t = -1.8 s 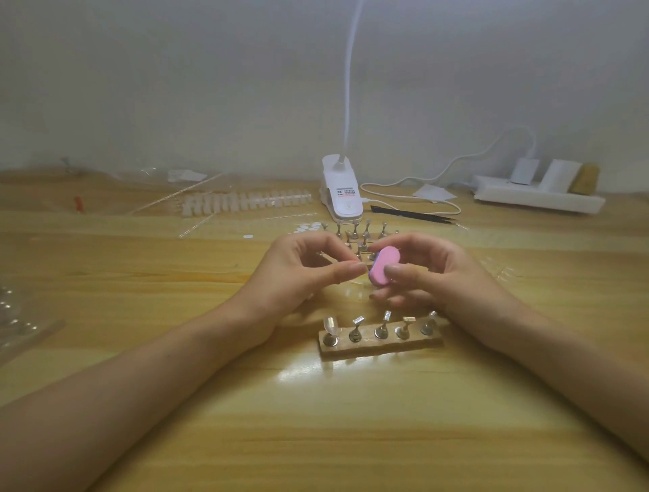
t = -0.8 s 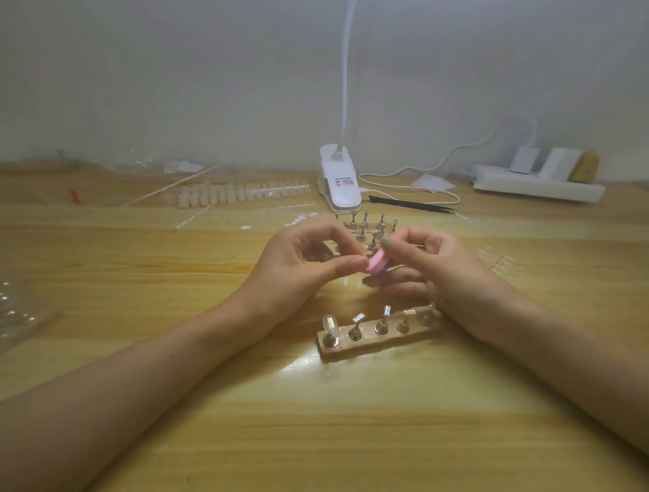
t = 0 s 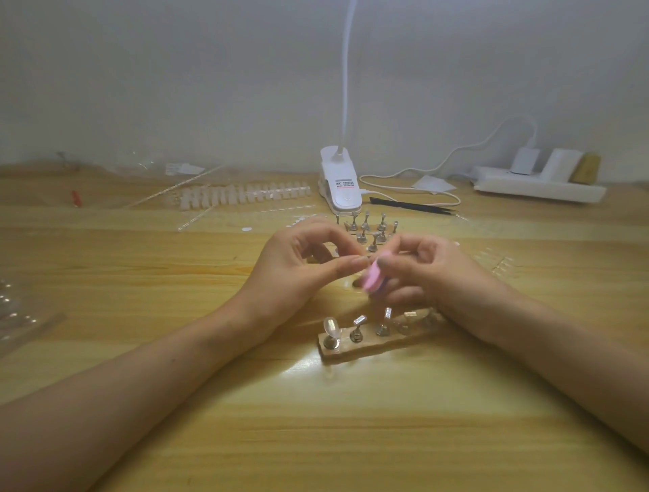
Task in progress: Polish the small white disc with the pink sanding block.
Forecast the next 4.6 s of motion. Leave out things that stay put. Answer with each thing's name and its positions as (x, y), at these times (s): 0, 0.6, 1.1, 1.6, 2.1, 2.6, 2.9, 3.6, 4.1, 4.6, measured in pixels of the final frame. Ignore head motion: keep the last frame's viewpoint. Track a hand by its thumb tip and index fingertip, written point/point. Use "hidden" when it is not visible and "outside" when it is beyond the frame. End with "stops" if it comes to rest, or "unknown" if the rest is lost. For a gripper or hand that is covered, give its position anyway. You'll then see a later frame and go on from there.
pink sanding block: (374, 278) (386, 257) (381, 271) (377, 283) (371, 290) (374, 273) (380, 269) (373, 283) (371, 286) (378, 266)
right hand: (375, 254)/(373, 264) (385, 239)/(377, 258) (373, 248)/(375, 265) (373, 253)/(377, 270) (360, 260)/(372, 273) (375, 256)/(374, 265) (380, 253)/(378, 262) (371, 265)/(374, 267) (369, 263)/(372, 267) (379, 250)/(377, 260)

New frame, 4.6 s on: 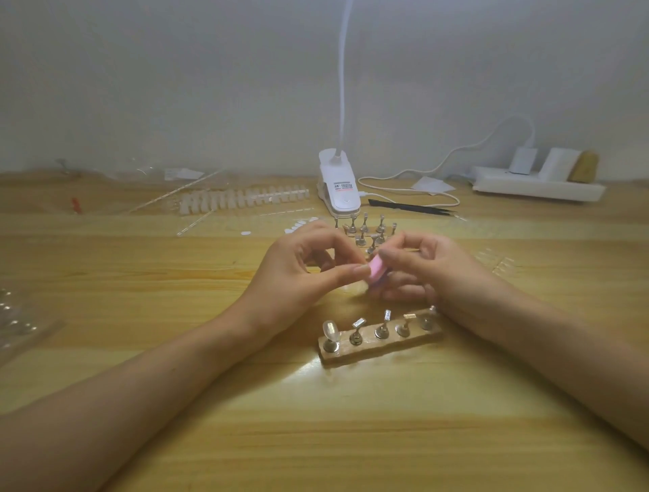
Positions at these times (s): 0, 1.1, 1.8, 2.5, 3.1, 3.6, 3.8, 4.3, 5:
pink sanding block: (377, 269) (379, 292) (380, 280) (415, 254) (411, 261) stops
clear artificial nail tip: hidden hidden hidden (358, 258) (374, 274) (389, 299) (374, 319) (356, 321) (357, 324)
left hand: (369, 275)/(366, 270) (371, 277)/(367, 275) (371, 272)/(364, 272) (363, 258)/(356, 264) (375, 272)/(369, 275) (371, 354)/(377, 267) (366, 335)/(375, 274) (376, 327)/(367, 266) (369, 331)/(362, 253)
right hand: (378, 253)/(376, 263) (367, 265)/(372, 276) (373, 259)/(379, 268) (402, 251)/(416, 249) (371, 281)/(364, 260) (385, 310)/(391, 293) (369, 331)/(370, 308) (348, 341)/(354, 315) (348, 333)/(355, 319)

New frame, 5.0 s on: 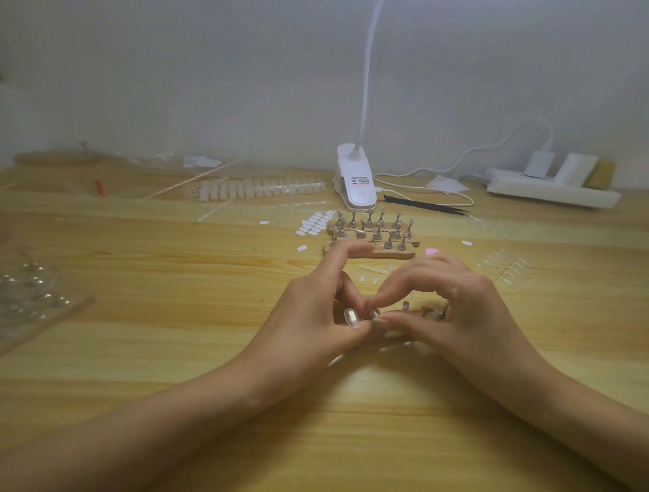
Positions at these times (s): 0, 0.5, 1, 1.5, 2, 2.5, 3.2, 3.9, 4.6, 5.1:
pink sanding block: (431, 253) (431, 253) (431, 253) (431, 253) (431, 253) (431, 253) (431, 253) (431, 253) (398, 241) (387, 261)
wooden stand with five metal pegs: (394, 330) (392, 329) (391, 326) (380, 327) stops
clear artificial nail tip: (375, 313) (365, 309) (355, 305) stops
clear artificial nail tip: hidden hidden hidden hidden hidden (380, 246) (381, 245) (362, 230) (379, 245) (380, 245)
clear plastic strip of nail tips: (376, 273) (376, 273) (376, 273) (384, 284) (380, 284) (383, 258) (396, 251) (371, 260) stops
left hand: (386, 321)/(383, 245) (382, 323)/(385, 236) (362, 337)/(392, 230) (368, 277)/(379, 271) (372, 296)/(380, 264) (383, 252)/(376, 246) (382, 242)/(370, 249) (365, 233)/(352, 236) (380, 247)/(373, 251) (382, 246)/(373, 247)
right hand: (369, 321)/(374, 308) (398, 307)/(374, 307) (443, 254)/(431, 251) (411, 298)/(392, 280) (399, 295)/(394, 274) (388, 263)/(387, 246) (401, 251)/(402, 247) (433, 287)/(428, 262) (389, 249)/(381, 224) (376, 264)/(386, 257)

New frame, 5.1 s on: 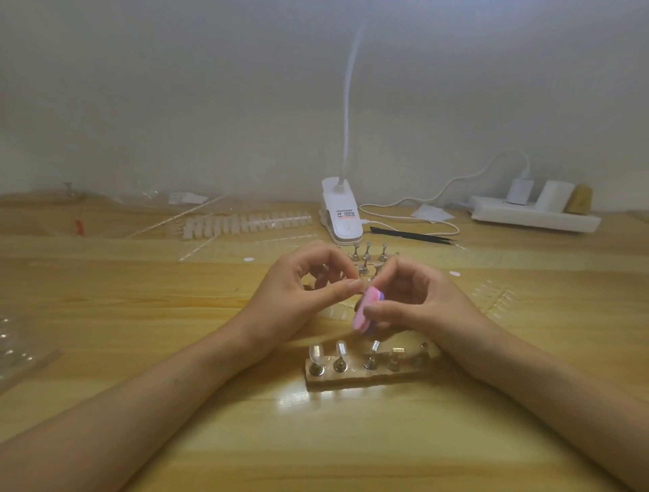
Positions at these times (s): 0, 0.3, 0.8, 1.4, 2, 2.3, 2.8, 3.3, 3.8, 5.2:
pink sanding block: (368, 308) (375, 294) (379, 286) (371, 307) (382, 284) (372, 307) (371, 304) (375, 294) (371, 304) (372, 305)
right hand: (361, 304)/(371, 295) (369, 289)/(378, 287) (375, 286)/(383, 282) (365, 299)/(376, 293) (378, 281)/(383, 280) (366, 297)/(377, 291) (367, 295)/(376, 291) (372, 288)/(381, 281) (366, 297)/(379, 289) (364, 295)/(376, 290)

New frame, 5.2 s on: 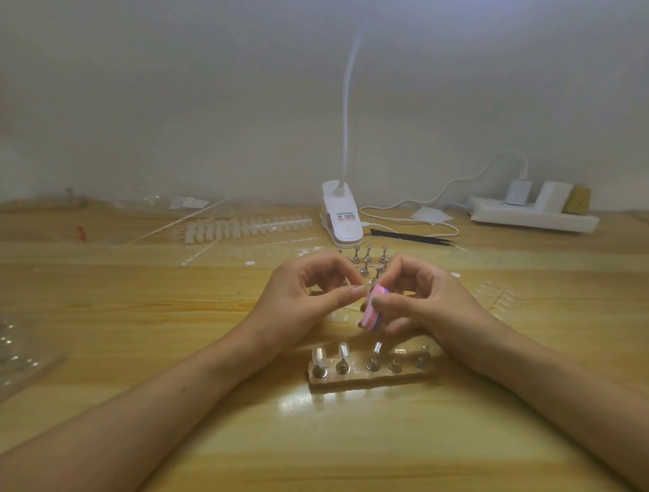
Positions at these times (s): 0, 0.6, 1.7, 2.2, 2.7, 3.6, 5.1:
pink sanding block: (374, 307) (385, 288) (384, 293) (383, 287) (380, 289) (378, 292) (371, 308)
right hand: (366, 297)/(377, 292) (378, 282)/(387, 277) (383, 281)/(386, 278) (378, 281)/(385, 276) (377, 284)/(386, 278) (373, 288)/(387, 280) (369, 301)/(381, 288)

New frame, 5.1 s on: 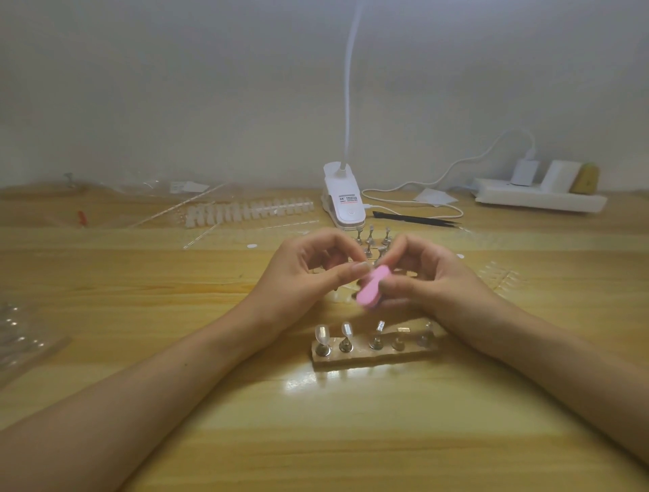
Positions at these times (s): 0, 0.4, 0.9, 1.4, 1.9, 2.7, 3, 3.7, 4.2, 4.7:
pink sanding block: (373, 287) (370, 293) (376, 278) (381, 272) (385, 271) (388, 261) (378, 281) (380, 273) (379, 280) (377, 286)
right hand: (372, 280)/(384, 268) (371, 283)/(384, 268) (372, 278)/(385, 266) (379, 269)/(390, 262) (391, 265)/(396, 258) (392, 266)/(395, 255) (382, 276)/(389, 264) (382, 266)/(391, 257) (382, 263)/(385, 264) (376, 269)/(385, 268)

